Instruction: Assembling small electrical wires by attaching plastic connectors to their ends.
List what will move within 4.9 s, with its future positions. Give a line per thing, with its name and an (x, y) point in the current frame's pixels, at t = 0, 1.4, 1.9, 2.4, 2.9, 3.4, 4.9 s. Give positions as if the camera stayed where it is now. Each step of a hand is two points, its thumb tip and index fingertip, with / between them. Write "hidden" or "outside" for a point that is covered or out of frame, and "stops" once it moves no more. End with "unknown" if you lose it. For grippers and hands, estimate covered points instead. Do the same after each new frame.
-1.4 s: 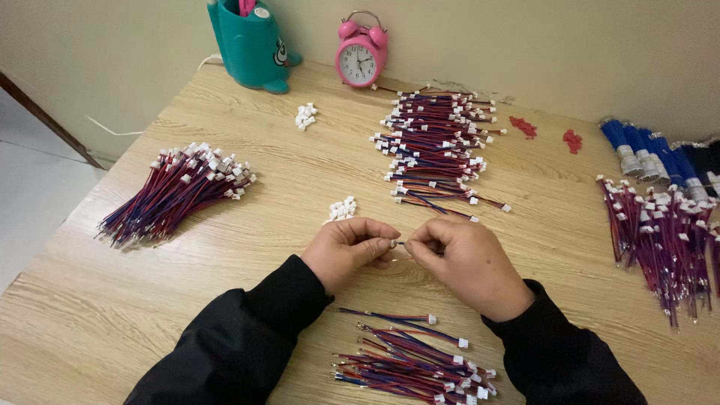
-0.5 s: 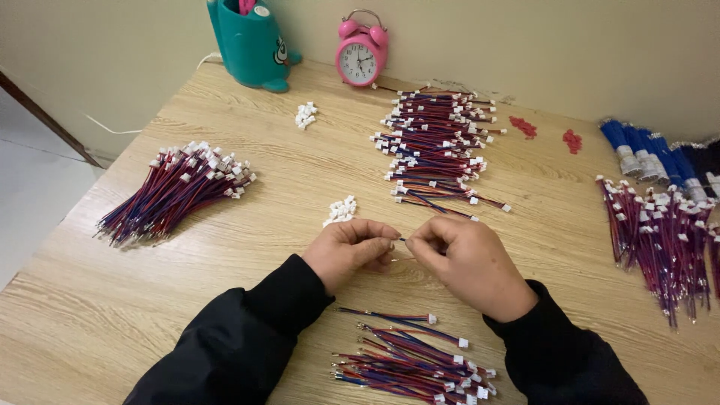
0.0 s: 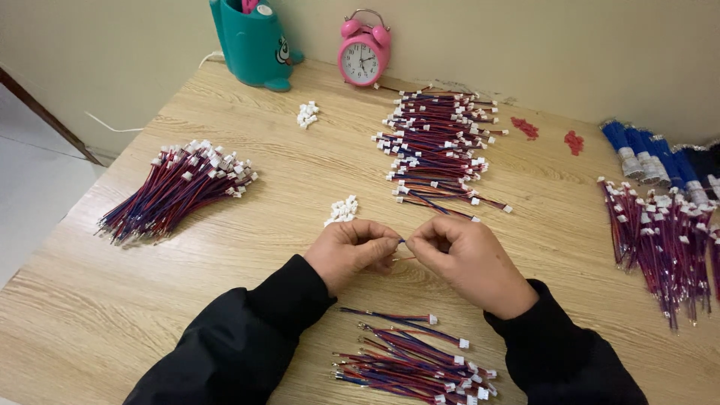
left hand: (394, 244)/(395, 239) (389, 240)/(393, 232) (392, 243)/(393, 234) (394, 241)/(396, 234) (390, 230)/(395, 225) stops

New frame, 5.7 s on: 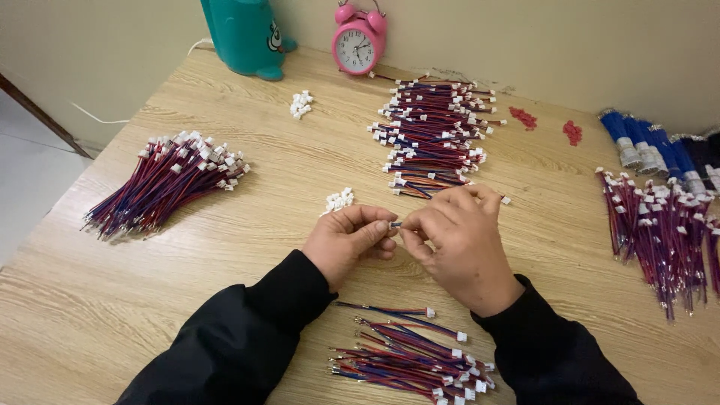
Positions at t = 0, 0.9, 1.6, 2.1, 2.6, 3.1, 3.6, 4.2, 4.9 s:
red and blue wire set with white plug: (401, 224) (428, 201) stops
red and blue wire set with white plug: (386, 309) (387, 313) (448, 275) (474, 252) (435, 252) (416, 234) stops
left hand: (386, 224)/(391, 218) (400, 218)/(407, 194) (430, 268)/(433, 264) (413, 247)/(414, 248) (419, 248)/(419, 250) (401, 233)/(402, 226) (398, 229)/(400, 230) (403, 230)/(404, 228) (406, 229)/(405, 230)
right hand: (406, 223)/(408, 229) (431, 315)/(424, 302) (463, 280)/(464, 258) (529, 245)/(518, 236) (446, 250)/(446, 243) (430, 238)/(430, 243) (427, 235)/(425, 244) (424, 234)/(422, 244) (419, 232)/(417, 241)

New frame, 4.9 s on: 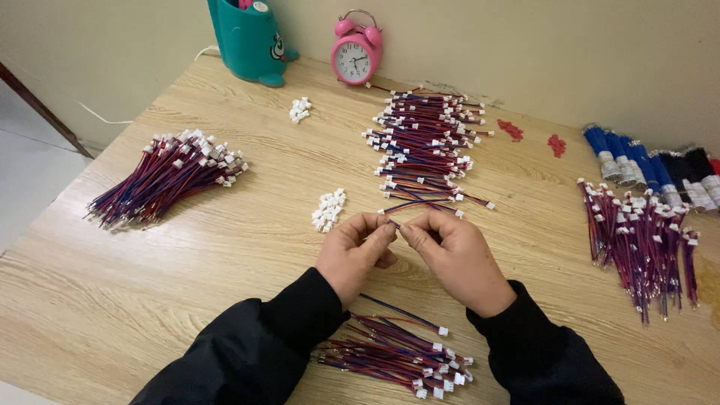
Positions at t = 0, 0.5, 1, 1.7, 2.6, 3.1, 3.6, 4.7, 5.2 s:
left hand: (393, 226)/(392, 228) (389, 222)/(391, 224) (391, 225)/(390, 227) (385, 221)/(388, 223) (381, 217)/(383, 223) (383, 219)/(384, 225) (390, 229)/(393, 227) (316, 180)/(317, 169) (325, 239)/(327, 224)
right hand: (404, 228)/(402, 237) (399, 225)/(395, 232) (405, 224)/(405, 240) (402, 224)/(398, 231) (393, 240)/(389, 239) (398, 240)/(393, 238) (410, 225)/(403, 225) (402, 236)/(400, 237) (402, 239)/(399, 243)

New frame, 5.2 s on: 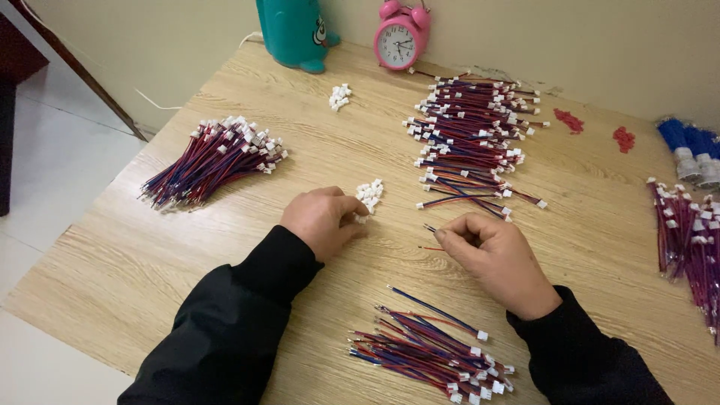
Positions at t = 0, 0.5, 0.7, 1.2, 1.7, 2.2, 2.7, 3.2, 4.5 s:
red and blue wire set with white plug: (434, 232) (432, 233) (435, 231) (444, 214) (436, 216) stops
left hand: (361, 229)/(363, 214) (375, 215)/(373, 207) (383, 215)/(379, 214) (431, 216)/(425, 196) (425, 219)/(426, 203) stops
right hand: (442, 235)/(439, 239) (440, 237)/(435, 238) (443, 235)/(438, 236) (454, 219)/(448, 221) (445, 218)/(442, 221) (447, 220)/(444, 224) (445, 220)/(448, 225) stops

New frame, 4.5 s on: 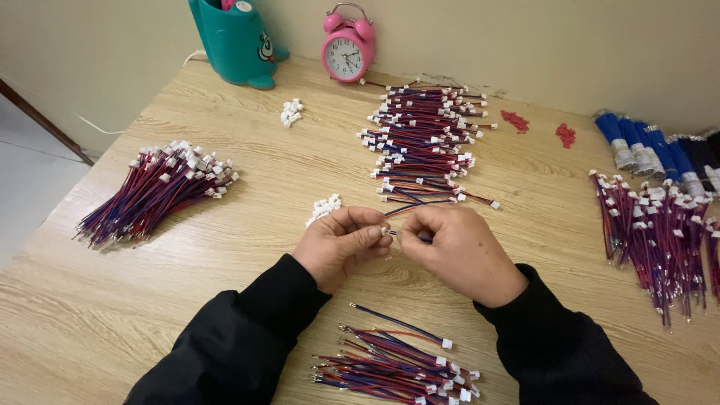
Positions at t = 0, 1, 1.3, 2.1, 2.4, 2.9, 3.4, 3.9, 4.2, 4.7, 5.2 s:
red and blue wire set with white plug: (395, 233) (391, 227) (393, 229) (393, 225) (391, 222) (392, 221) (392, 222) (390, 222) (413, 214) (405, 235) (405, 235)
red and blue wire set with white plug: (399, 324) (399, 324) (399, 324) (399, 324) (399, 324) (399, 324) (399, 324) (399, 324) (399, 324) (420, 312) (478, 335)
small white plastic connector: (385, 231) (383, 226) (387, 228) (378, 221) (379, 221) (378, 222) (379, 222) (382, 223) (375, 223) (364, 223) (364, 223)
left hand: (380, 231)/(381, 219) (378, 227)/(380, 219) (383, 231)/(384, 223) (373, 221)/(378, 214) (373, 222)/(378, 216) (374, 222)/(378, 215) (375, 224)/(380, 217) (378, 222)/(381, 217) (391, 199)/(402, 170) (409, 324)/(420, 294) (464, 337)/(466, 327)
right hand: (399, 238)/(405, 241) (394, 229)/(392, 230) (395, 230)/(393, 231) (391, 232)/(391, 238) (394, 224)/(396, 228) (395, 226)/(397, 228) (397, 221)/(398, 227) (390, 226)/(393, 228) (434, 272)/(438, 251) (447, 337)/(451, 325) (498, 350)/(486, 348)

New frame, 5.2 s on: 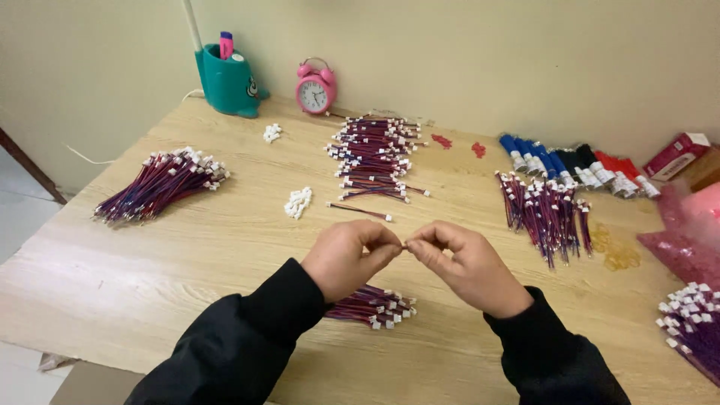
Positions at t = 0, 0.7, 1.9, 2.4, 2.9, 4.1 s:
red and blue wire set with white plug: (404, 246) (394, 220) (369, 210) (367, 234) (390, 251) (382, 248)
left hand: (395, 251)/(398, 247) (357, 227)/(359, 226) (360, 214)/(363, 211) (314, 232)/(313, 231) (249, 200)/(260, 197) (303, 220)/(295, 220)
right hand: (412, 243)/(407, 247) (428, 208)/(433, 209) (377, 211)/(374, 206) (370, 235)/(373, 244) (396, 254)/(396, 259) (386, 250)/(383, 253)

